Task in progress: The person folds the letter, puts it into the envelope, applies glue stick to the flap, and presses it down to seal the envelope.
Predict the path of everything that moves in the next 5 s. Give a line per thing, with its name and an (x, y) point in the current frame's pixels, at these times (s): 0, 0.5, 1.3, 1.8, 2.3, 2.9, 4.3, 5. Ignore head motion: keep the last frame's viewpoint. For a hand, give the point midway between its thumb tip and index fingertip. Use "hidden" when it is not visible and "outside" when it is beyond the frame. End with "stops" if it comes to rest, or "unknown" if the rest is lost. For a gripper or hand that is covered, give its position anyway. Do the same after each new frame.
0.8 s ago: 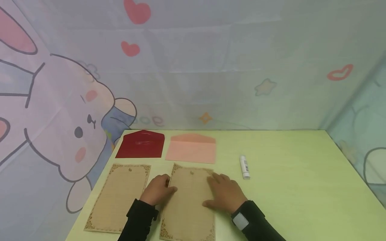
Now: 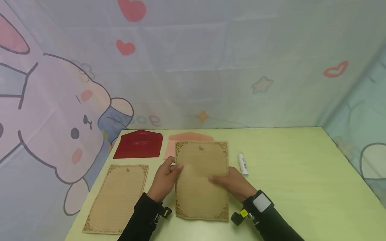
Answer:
tan letter paper with ornate border: (201, 179) (204, 178) (203, 178) (204, 173) (207, 189) (206, 190) (201, 190) (201, 189)
left hand: (189, 161) (198, 167) (197, 167) (193, 166) (190, 165) (198, 170) (192, 166) (192, 168)
right hand: (212, 170) (216, 170) (213, 170) (227, 167) (230, 164) (210, 167) (208, 164) (212, 169)

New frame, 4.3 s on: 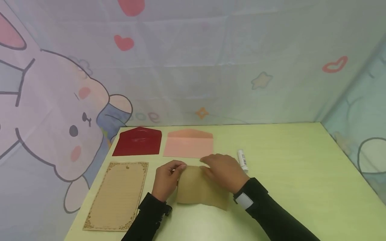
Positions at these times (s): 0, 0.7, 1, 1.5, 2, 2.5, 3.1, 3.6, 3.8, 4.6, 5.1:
tan letter paper with ornate border: (201, 187) (201, 186) (202, 183) (198, 184) (203, 187) (199, 186) (203, 189) (201, 182) (203, 178) (203, 181) (205, 177)
left hand: (192, 163) (192, 165) (189, 164) (195, 163) (200, 163) (197, 167) (201, 168) (196, 163) (195, 163) (201, 167) (196, 165)
right hand: (208, 161) (211, 166) (225, 166) (210, 166) (204, 166) (210, 167) (204, 167) (212, 164) (211, 161) (213, 167) (225, 165)

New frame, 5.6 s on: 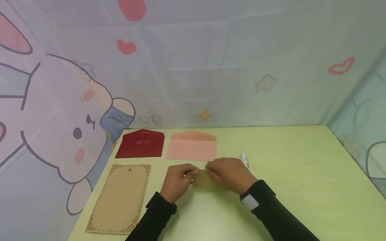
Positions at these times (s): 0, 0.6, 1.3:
left hand: (204, 168) (198, 163) (179, 154)
right hand: (216, 167) (226, 167) (230, 171)

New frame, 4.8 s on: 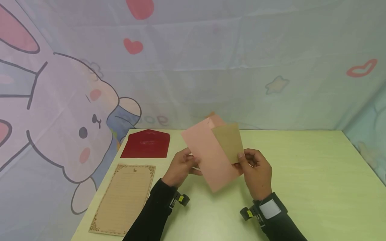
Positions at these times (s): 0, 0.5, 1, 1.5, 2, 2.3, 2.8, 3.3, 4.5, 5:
right hand: (241, 150) (241, 150) (238, 150) (236, 151) (234, 152) (233, 154) (232, 155) (231, 156) (238, 153) (231, 159)

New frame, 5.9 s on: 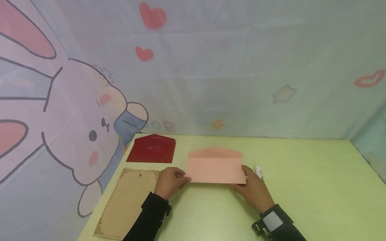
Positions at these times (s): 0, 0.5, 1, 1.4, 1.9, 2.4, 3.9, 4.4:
pink envelope: (215, 167) (216, 172) (219, 172) (220, 173) (226, 173) stops
white glue stick: (259, 173) (259, 173) (259, 173) (259, 173) (259, 173) (284, 180) (233, 200) (232, 205)
left hand: (193, 173) (197, 177) (199, 178) (199, 179) (203, 177) (202, 176) (232, 184) (232, 186)
right hand: (238, 171) (241, 184) (245, 186) (249, 187) (255, 186) (284, 181) (234, 180) (232, 185)

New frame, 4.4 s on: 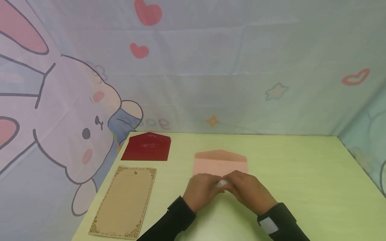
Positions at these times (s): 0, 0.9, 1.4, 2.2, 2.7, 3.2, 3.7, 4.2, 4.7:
white glue stick: (221, 183) (221, 183) (211, 178) (205, 172) (206, 172) (210, 174) (213, 173) stops
translucent glue stick cap: hidden hidden (243, 173) (271, 173) (272, 174) stops
left hand: (227, 181) (225, 179) (214, 175) (213, 167) (216, 170) stops
right hand: (227, 179) (226, 177) (240, 173) (267, 170) (256, 164) (217, 179) (220, 176) (220, 177) (218, 179)

